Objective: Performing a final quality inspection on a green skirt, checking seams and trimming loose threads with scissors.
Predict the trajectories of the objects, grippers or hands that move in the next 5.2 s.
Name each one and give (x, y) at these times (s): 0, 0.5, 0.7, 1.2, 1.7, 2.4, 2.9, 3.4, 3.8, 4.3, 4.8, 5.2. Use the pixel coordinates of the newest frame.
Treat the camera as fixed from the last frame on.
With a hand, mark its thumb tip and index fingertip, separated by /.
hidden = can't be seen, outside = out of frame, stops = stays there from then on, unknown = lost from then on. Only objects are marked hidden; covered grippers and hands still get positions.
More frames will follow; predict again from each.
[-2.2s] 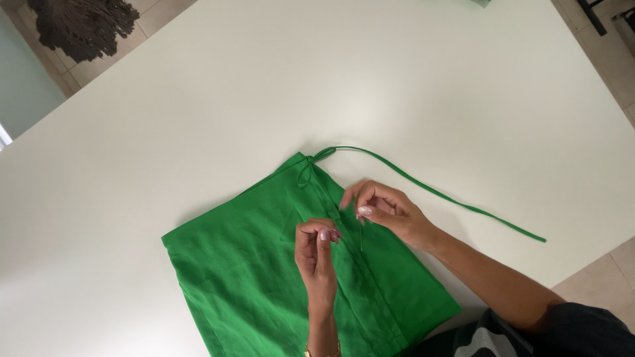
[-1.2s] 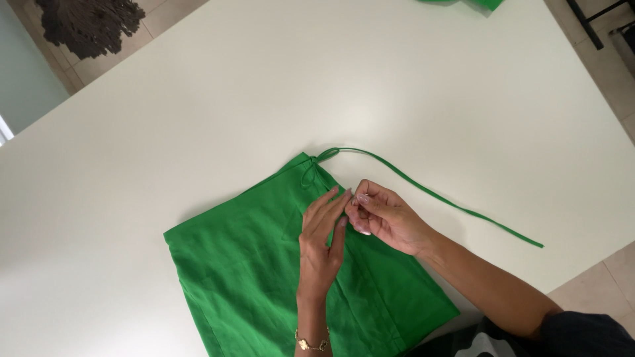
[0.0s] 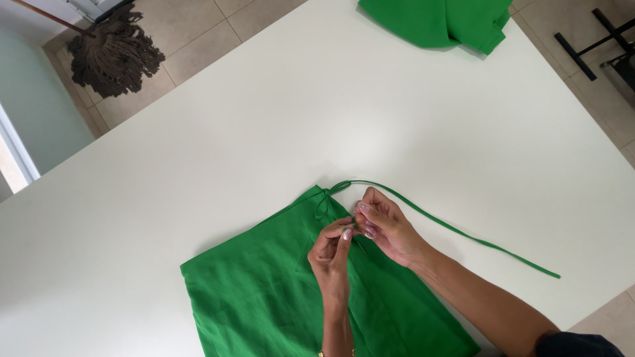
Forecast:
sewing needle with thread: (362, 246) (363, 246) (364, 246) (365, 247) (372, 242) (381, 308) (392, 299) (385, 265) (374, 270) stops
short green skirt tie: (340, 210) (343, 211) (342, 210) (341, 212) (332, 216) (346, 235) (348, 237) (348, 240) (349, 235) (351, 234) (349, 239) (349, 240)
left hand: (348, 232)/(351, 230) (354, 241)/(349, 230) (358, 237)/(349, 225) (351, 236)/(350, 233) (335, 239)/(340, 238) (356, 284)/(374, 277) (363, 281)/(365, 278) (361, 280)/(365, 278) (369, 267)/(378, 267) (378, 270)/(380, 267) (377, 278)/(379, 276) (374, 280)/(375, 278)
right hand: (360, 208)/(371, 215) (362, 209)/(368, 217) (364, 209)/(372, 218) (363, 205)/(369, 211) (377, 218)/(374, 219) (388, 314)/(384, 310) (399, 303)/(396, 302) (400, 266)/(388, 263) (389, 282)/(375, 278) (434, 274)/(420, 268) (448, 188)/(468, 193) (376, 249)/(373, 259)

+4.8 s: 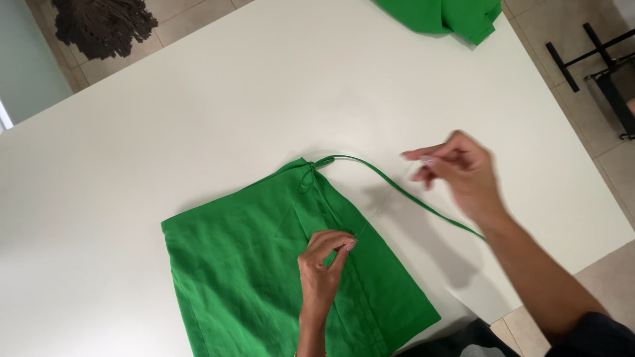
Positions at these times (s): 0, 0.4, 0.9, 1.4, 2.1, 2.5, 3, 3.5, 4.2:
short green skirt tie: (329, 205) (329, 206) (328, 202) (329, 200) (330, 201) (339, 226) (314, 192) (320, 196) (325, 197)
left hand: (353, 244)/(354, 241) (350, 244)/(351, 242) (349, 242)/(351, 241) (346, 240)/(349, 237) (348, 240)/(351, 240) (342, 238)/(345, 239) (333, 238)/(336, 239) (331, 236)/(332, 234) (342, 234)/(345, 234)
right hand: (425, 160)/(443, 166) (355, 216)/(350, 224) (352, 228)/(341, 215) (362, 240)/(362, 236) (392, 257)/(386, 246) (241, 211)/(232, 213) (324, 218)/(324, 222) (345, 236)/(332, 235) (385, 297)/(378, 271)

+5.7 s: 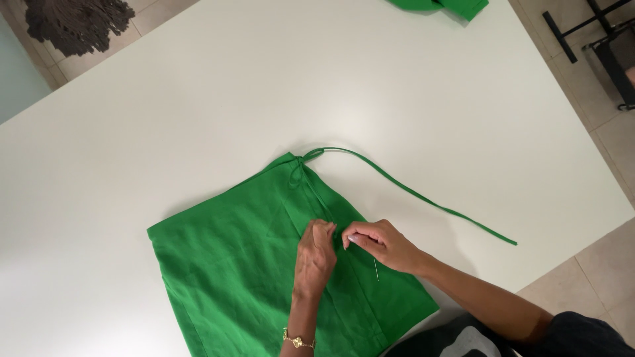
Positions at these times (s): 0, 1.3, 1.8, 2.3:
left hand: (331, 227)/(330, 235) (351, 216)/(358, 217) (354, 215)/(360, 220) (355, 211)/(362, 217)
right hand: (349, 236)/(344, 249) (352, 237)/(344, 248) (353, 246)/(346, 258) (354, 259)/(347, 266)

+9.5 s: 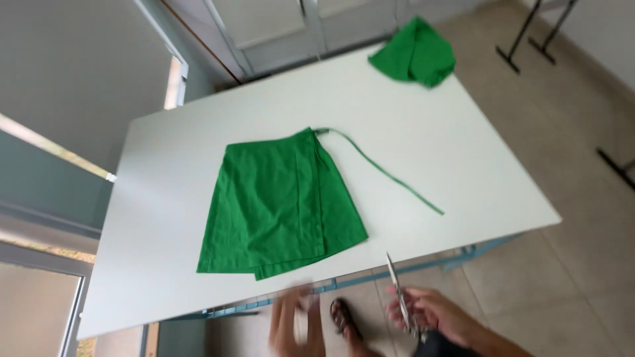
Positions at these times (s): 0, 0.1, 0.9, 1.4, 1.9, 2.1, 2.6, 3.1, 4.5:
silver scissors: (402, 297) (398, 294) (353, 215) (354, 214) (378, 207) (389, 202) (351, 161) (319, 163) (407, 150)
short green skirt tie: (319, 164) (319, 164) (315, 152) (314, 150) (313, 144) (313, 144) (319, 142) (307, 138) (319, 164)
right hand: (411, 303)/(390, 294) (396, 292)/(384, 276) (339, 202)/(343, 205) (339, 202)/(342, 202) (359, 196)/(360, 195) (367, 189)/(369, 187) (329, 147)/(337, 144) (307, 152)/(312, 146) (359, 166)/(354, 156)

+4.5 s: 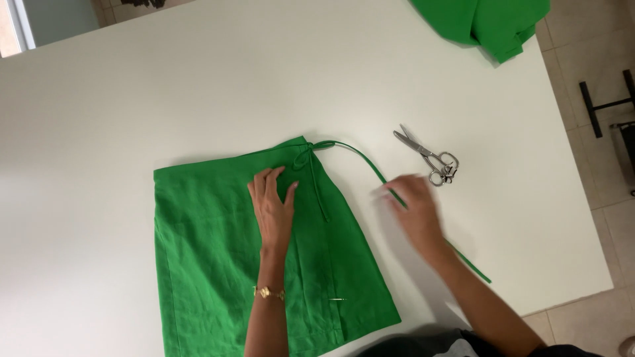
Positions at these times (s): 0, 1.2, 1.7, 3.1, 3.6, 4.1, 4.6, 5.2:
sewing needle with thread: (337, 298) hidden hidden outside (586, 239) (507, 239) (565, 263) (625, 298)
long green skirt tie: (399, 198) (399, 198) (399, 198) (399, 198) (399, 198) (412, 183) (413, 216) (445, 234)
left hand: (293, 183)/(284, 173) (375, 288)/(385, 275) (222, 307)/(191, 290) (500, 300)/(507, 295) (501, 234)/(498, 234) (507, 244)/(519, 234) (538, 266)/(545, 260) (590, 310)/(590, 308)
right hand: (388, 199)/(384, 189) (435, 238)/(447, 211) (294, 283)/(292, 255) (633, 263)/(627, 266) (586, 241)/(581, 235) (496, 239)/(500, 236) (554, 261)/(548, 251) (615, 285)/(611, 279)

